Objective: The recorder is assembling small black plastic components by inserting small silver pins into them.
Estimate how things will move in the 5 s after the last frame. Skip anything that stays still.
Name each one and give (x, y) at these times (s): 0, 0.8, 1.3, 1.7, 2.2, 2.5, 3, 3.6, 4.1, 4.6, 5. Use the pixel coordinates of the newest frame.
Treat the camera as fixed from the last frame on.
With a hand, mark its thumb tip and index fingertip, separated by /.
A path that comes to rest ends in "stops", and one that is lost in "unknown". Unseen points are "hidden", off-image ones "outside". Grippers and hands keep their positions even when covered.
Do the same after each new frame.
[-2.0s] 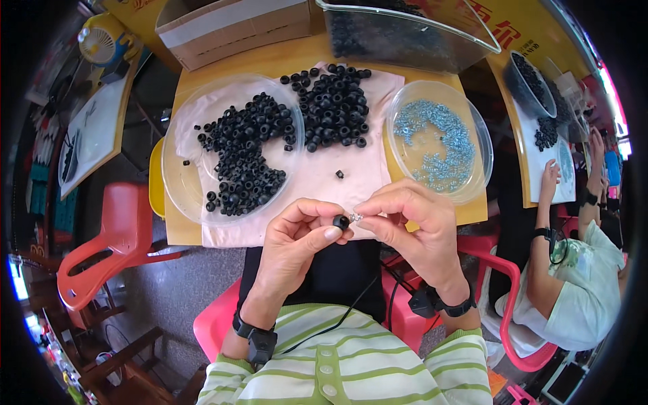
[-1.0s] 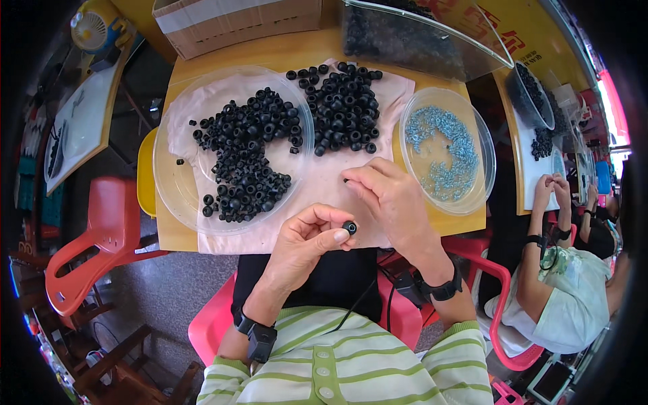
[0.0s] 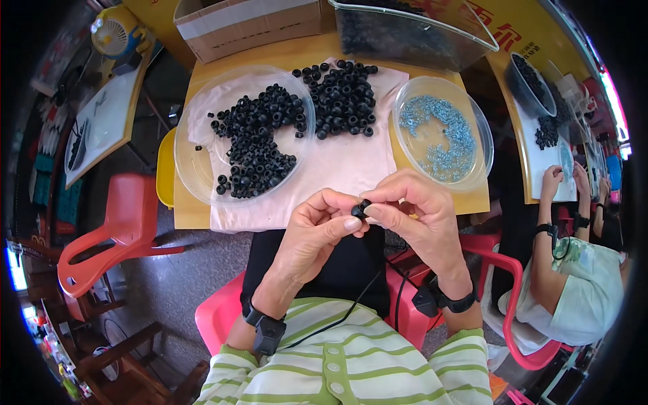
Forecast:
round black plastic bead: (357, 212) (356, 217) (355, 213) (359, 217) (364, 223) (355, 194) hidden hidden hidden hidden hidden
left hand: (353, 221)/(352, 205) (347, 222)/(350, 214) (346, 219)/(349, 211) (348, 227)/(352, 214) (355, 229)/(356, 217) (349, 202)/(350, 190) (294, 121)/(296, 95) (293, 147)/(300, 130) (278, 145)/(283, 128) (326, 171)/(338, 164) (347, 190)/(350, 172)
right hand: (372, 208)/(369, 199) (366, 223)/(365, 202) (367, 223)/(367, 202) (372, 213)/(366, 202) (370, 226)/(369, 206) (367, 199)/(362, 180) (439, 8)/(449, 9) (441, 124)/(444, 107) (451, 165)/(452, 150) (433, 136)/(435, 131) (428, 138)/(430, 134)

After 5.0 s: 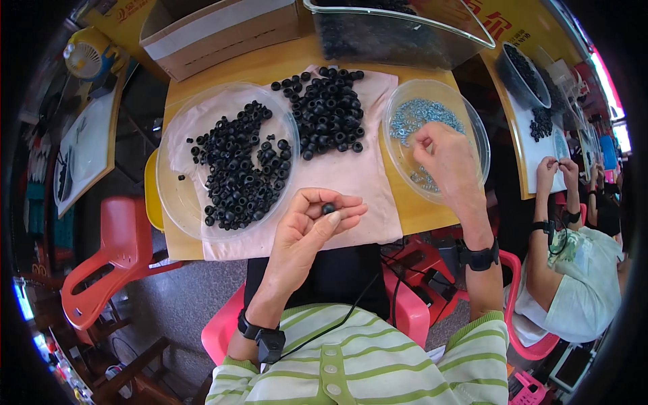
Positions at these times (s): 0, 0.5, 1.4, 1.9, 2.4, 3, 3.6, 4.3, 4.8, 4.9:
round black plastic bead: (328, 209) (338, 226) (341, 234) (335, 229) (337, 220) (340, 229) (334, 227) (337, 224) stops
small silver spring pin: hidden (360, 230) (350, 233) (337, 228) hidden hidden hidden hidden hidden hidden
small black plastic plug: hidden hidden hidden hidden hidden hidden (359, 206) (354, 219) stops
left hand: (338, 216)/(340, 195) (332, 234)/(339, 212) (336, 242)/(342, 225) (325, 235)/(332, 221) (329, 226)/(335, 215) (334, 233)/(339, 223) (331, 235)/(332, 216) unknown
right hand: (421, 146)/(422, 142) (370, 233)/(369, 223) (357, 236)/(357, 227) (346, 232)/(340, 220) (295, 142)/(294, 137) (284, 142)/(280, 133) (365, 217)/(360, 195) (364, 226)/(356, 209) (363, 226)/(359, 213) (362, 228)/(358, 215)

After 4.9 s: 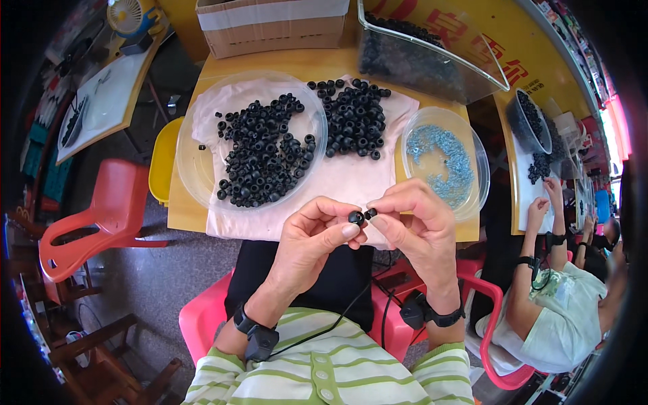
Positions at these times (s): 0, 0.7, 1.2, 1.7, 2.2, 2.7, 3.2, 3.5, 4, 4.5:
round black plastic bead: (355, 218) (354, 223) (363, 217) (366, 229) (365, 219) (364, 219) (372, 245) (371, 249) (367, 227) (359, 233)
left hand: (350, 226)/(352, 212) (344, 225)/(351, 219) (353, 225)/(358, 213) (353, 234)/(363, 224) (356, 224)/(364, 214) (361, 228)/(364, 217) (371, 251)/(373, 249) (367, 254)/(374, 253) (360, 230)/(362, 227) (356, 236)/(361, 240)
right hand: (377, 220)/(376, 208) (367, 236)/(369, 215) (375, 228)/(377, 211) (373, 228)/(379, 216) (374, 227)/(378, 205) (368, 226)/(396, 218) (370, 248)/(396, 248) (367, 256)/(394, 249) (371, 232)/(381, 216) (365, 243)/(374, 235)

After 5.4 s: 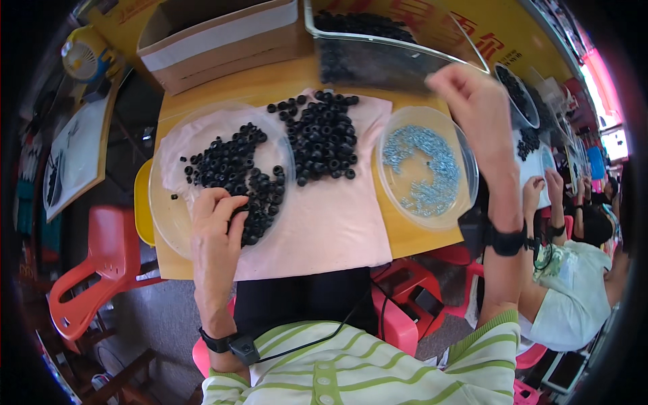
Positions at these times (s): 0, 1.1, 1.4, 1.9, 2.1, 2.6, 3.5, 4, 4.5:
left hand: (240, 214)/(239, 200) (333, 238)/(340, 233) (334, 239)/(339, 217) (329, 237)/(332, 227) (328, 229)/(331, 223) (330, 234)/(328, 217) (328, 234)/(328, 224) (327, 228)/(324, 221) (331, 233)/(327, 224)
right hand: (435, 85)/(439, 86) (408, 186)/(413, 181) (352, 232)/(355, 226) (345, 227)/(345, 233) (345, 224)/(345, 228) (352, 217)/(348, 222) (345, 225)/(345, 232) (345, 227)/(344, 224) (349, 228)/(349, 222)

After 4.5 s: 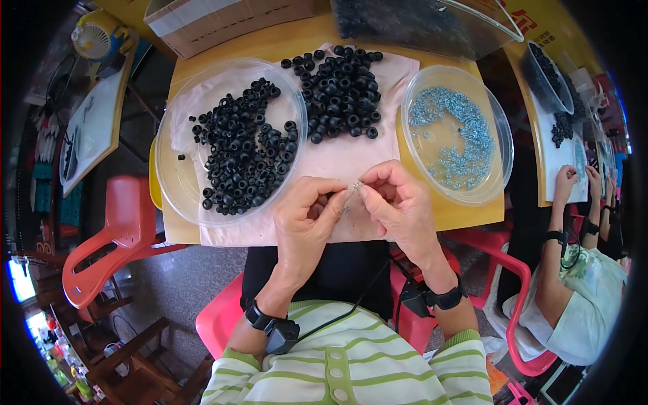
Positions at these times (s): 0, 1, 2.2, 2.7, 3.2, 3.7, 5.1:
round black plastic bead: hidden (333, 247) (329, 251) (333, 252) (350, 265) (342, 260) (325, 244)
small silver spring pin: (358, 184) (340, 247) hidden hidden hidden hidden hidden
small silver spring pin: (352, 186) (332, 183) stops
small black plastic plug: hidden hidden hidden hidden (278, 136) (363, 156) hidden
left hand: (344, 199)/(341, 188) (323, 256)/(330, 234) (324, 259)/(325, 240) (329, 262)/(335, 241) (343, 270)/(345, 253) (336, 266)/(339, 252) (314, 251)/(325, 231)
right hand: (365, 193)/(365, 187) (349, 253)/(345, 244) (282, 136)/(283, 130) (277, 143)/(278, 132) (275, 140)/(278, 133) (376, 165)/(380, 160) (361, 163)/(365, 160)

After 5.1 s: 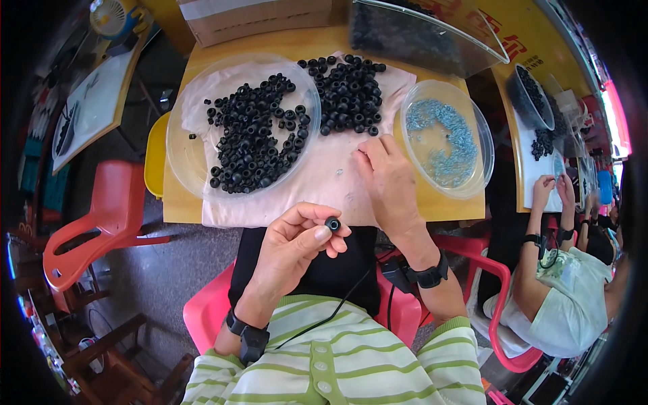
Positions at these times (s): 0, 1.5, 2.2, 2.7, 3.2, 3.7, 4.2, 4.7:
round black plastic bead: (332, 224) (347, 200) (361, 193) hidden hidden hidden hidden hidden
small silver spring pin: (339, 171) (339, 171) (339, 171) (339, 171) (339, 171) (349, 177) (359, 183) (356, 182)
round black plastic bead: hidden hidden hidden hidden hidden (288, 170) (337, 193) (348, 196)
left hand: (322, 229)/(332, 212) (338, 207)/(337, 203) (351, 199)/(351, 191) (237, 151)/(231, 138) (248, 154)/(245, 141) (286, 184)/(284, 156) (331, 201)/(332, 184) (348, 208)/(341, 186)
right hand: (363, 159)/(366, 156) (364, 212)/(363, 187) (370, 203)/(371, 182) (448, 10)/(456, 13) (376, 153)/(378, 145) (350, 175)/(349, 170) (365, 186)/(366, 170) (360, 200)/(360, 194)

